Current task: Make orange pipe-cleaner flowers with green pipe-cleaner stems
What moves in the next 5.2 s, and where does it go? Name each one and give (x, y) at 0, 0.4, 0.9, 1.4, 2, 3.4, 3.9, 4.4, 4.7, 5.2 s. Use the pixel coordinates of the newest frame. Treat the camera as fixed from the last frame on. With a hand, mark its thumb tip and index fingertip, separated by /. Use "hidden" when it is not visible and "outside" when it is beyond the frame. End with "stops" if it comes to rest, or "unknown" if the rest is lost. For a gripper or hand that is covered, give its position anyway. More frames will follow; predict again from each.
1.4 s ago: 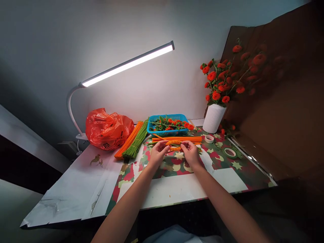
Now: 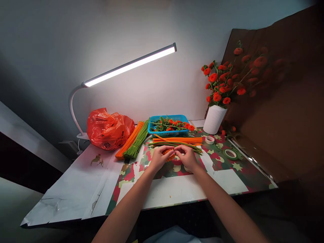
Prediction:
orange pipe-cleaner flower with green stem: (172, 154) (173, 155) (173, 155) (174, 144) (173, 146) (175, 145) (176, 144) (176, 144) (177, 148) (172, 148)
left hand: (174, 151)/(174, 148) (174, 150)/(174, 148) (174, 153)/(176, 149) (170, 147)/(168, 144) (170, 149)/(170, 143) (174, 150)/(171, 144) (171, 147)/(170, 147) (170, 149)/(171, 151) (172, 151)/(172, 157) (167, 145)/(166, 150)
right hand: (176, 151)/(174, 151) (178, 150)/(176, 151) (177, 152)/(173, 152) (180, 146)/(178, 144) (177, 148)/(176, 147) (182, 146)/(180, 146) (182, 145)/(181, 145) (182, 145)/(181, 145) (183, 145)/(181, 145) (180, 145)/(179, 150)

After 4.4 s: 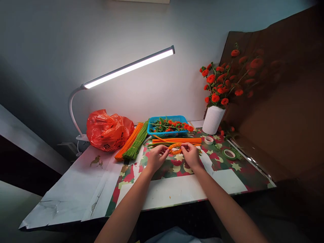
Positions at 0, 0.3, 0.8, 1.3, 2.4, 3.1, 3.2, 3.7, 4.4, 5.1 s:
orange pipe-cleaner flower with green stem: (175, 145) (176, 149) (172, 149) (164, 150) (170, 156) (172, 142) (170, 145) (164, 148) (160, 148) (168, 150)
left hand: (170, 150)/(170, 151) (171, 151)/(172, 158) (167, 146)/(166, 151) (154, 140)/(155, 146) (168, 148)/(170, 151) (166, 146)/(172, 145) (174, 151)/(175, 149) (171, 150)/(169, 147) (163, 144)/(160, 145) (164, 144)/(170, 146)
right hand: (181, 146)/(181, 146) (182, 146)/(181, 146) (179, 145)/(178, 151) (176, 150)/(178, 156) (174, 155)/(178, 161) (178, 147)/(176, 152) (174, 149)/(174, 155) (171, 155)/(175, 163) (171, 158)/(176, 164) (170, 153)/(170, 160)

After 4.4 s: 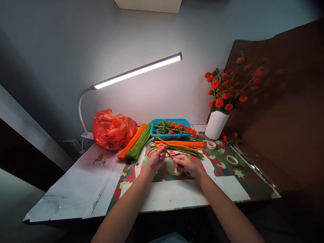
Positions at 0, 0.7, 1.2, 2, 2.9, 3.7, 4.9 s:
orange pipe-cleaner flower with green stem: (163, 150) (171, 152) (172, 150) (172, 152) (172, 150) (171, 153) (166, 152)
left hand: (166, 146)/(163, 147) (166, 146)/(173, 148) (174, 152)/(173, 151) (176, 156)/(174, 152) (173, 151)/(171, 146) (167, 145)/(173, 147) (170, 148)/(168, 148)
right hand: (173, 160)/(178, 167) (173, 155)/(172, 162) (175, 153)/(177, 159) (176, 152)/(175, 153) (178, 150)/(175, 152) (172, 157)/(171, 162) (170, 159)/(177, 166)

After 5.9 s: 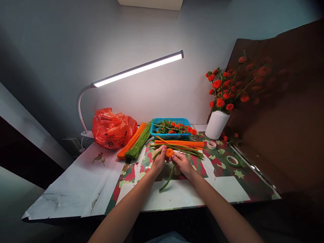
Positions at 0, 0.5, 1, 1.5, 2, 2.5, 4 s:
left hand: (166, 146)/(167, 154) (167, 148)/(167, 155) (168, 147)/(168, 156) (172, 154)/(169, 161) (173, 155)/(171, 160) (170, 147)/(170, 152) (169, 147)/(169, 150)
right hand: (171, 155)/(170, 162) (174, 154)/(172, 157) (176, 155)/(172, 157) (173, 155)/(170, 155) (172, 154)/(171, 153) (173, 154)/(175, 153) (173, 156)/(174, 162)

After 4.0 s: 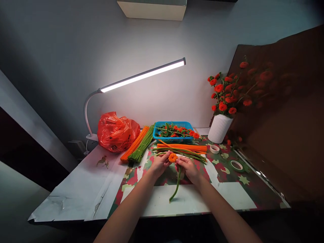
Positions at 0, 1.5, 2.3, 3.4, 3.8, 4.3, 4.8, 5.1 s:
left hand: (171, 151)/(172, 153) (170, 150)/(176, 152) (176, 156)/(176, 153) (176, 156)/(173, 148) (181, 161)/(178, 156) (177, 157)/(177, 155) (179, 159)/(179, 160) (179, 160)/(179, 160)
right hand: (176, 160)/(177, 166) (183, 157)/(179, 156) (176, 161)/(178, 152) (179, 158)/(182, 157) (179, 157)/(179, 155) (180, 156)/(180, 155) (179, 158)/(178, 157) (179, 157)/(178, 158)

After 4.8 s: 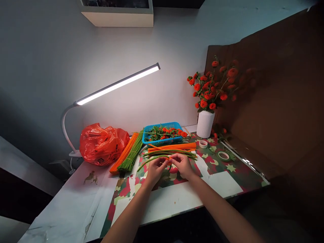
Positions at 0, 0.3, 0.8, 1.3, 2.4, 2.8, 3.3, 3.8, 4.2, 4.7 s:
orange pipe-cleaner flower with green stem: (169, 158) (169, 159) (169, 160) (171, 157) (166, 154) (168, 157) (169, 160) (169, 171) (168, 170) (168, 161)
left hand: (169, 160)/(170, 161) (169, 161)/(170, 161) (169, 158)/(168, 158) (165, 158)/(168, 159) (160, 153)/(159, 157) (165, 156)/(163, 157) (166, 158)/(166, 157) (171, 169)/(170, 165) (172, 170)/(170, 164) (165, 156)/(169, 157)
right hand: (169, 159)/(169, 158) (169, 159)/(169, 159) (171, 155)/(170, 155) (173, 153)/(175, 155) (173, 155)/(173, 156) (172, 156)/(176, 156) (172, 158)/(172, 157) (171, 165)/(170, 163) (168, 166)/(168, 164) (170, 159)/(173, 159)

